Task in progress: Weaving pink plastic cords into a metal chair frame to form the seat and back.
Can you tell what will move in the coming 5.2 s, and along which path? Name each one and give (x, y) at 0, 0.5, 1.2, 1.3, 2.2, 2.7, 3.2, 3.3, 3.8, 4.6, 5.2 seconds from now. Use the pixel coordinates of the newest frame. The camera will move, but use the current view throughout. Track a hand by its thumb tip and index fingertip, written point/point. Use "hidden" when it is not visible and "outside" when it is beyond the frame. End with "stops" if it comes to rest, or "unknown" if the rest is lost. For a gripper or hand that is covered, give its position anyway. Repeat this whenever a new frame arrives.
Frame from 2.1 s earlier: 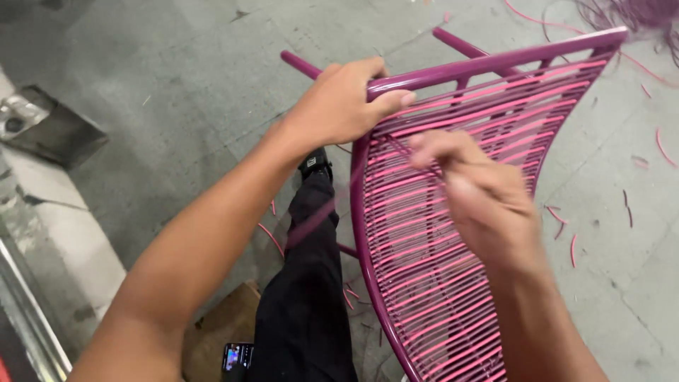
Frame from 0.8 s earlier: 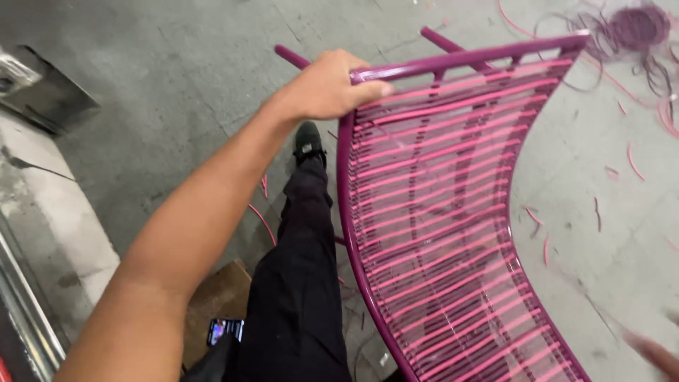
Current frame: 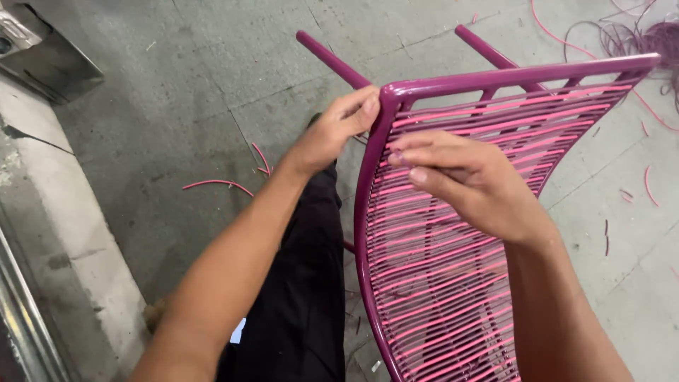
purple plastic cord: (390, 161) (392, 145) (391, 149) (389, 148) (379, 151) (378, 166) (395, 203) (423, 195) (412, 206) (392, 202) (432, 176)
left hand: (378, 105)/(391, 120) (369, 129)/(386, 111) (369, 133)/(384, 115) (368, 134)/(384, 115) (363, 133)/(382, 109) (363, 105)/(370, 94) (368, 97)/(372, 99) (363, 95)/(371, 93) (412, 93)/(423, 92) (433, 115)/(434, 123) (457, 85)/(418, 103)
right hand: (411, 180)/(396, 168) (395, 145)/(392, 134) (393, 146)/(397, 138) (394, 142)/(398, 136) (377, 145)/(391, 117) (463, 183)/(480, 158) (452, 223)/(448, 210) (454, 225)/(449, 213) (451, 239)/(444, 229) (435, 190)/(433, 182) (447, 219)/(446, 239)

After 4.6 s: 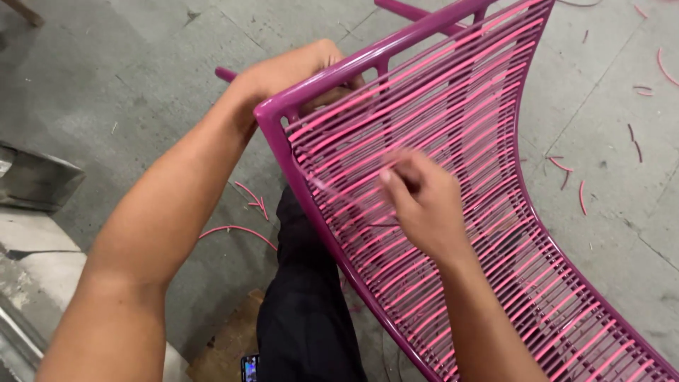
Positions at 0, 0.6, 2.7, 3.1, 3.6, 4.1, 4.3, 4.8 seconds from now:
purple plastic cord: (345, 199) (337, 174) (352, 175) (323, 143) (304, 139) (337, 158) (349, 166) (345, 176)
left hand: (352, 101)/(360, 107) (355, 66)/(334, 94) (313, 141)/(286, 119) (305, 144)/(275, 123) (302, 140)/(279, 123) (321, 136)/(320, 114) (329, 134)/(330, 112) (332, 134)/(311, 96)
right hand: (381, 174)/(379, 166) (362, 214)/(376, 230) unknown

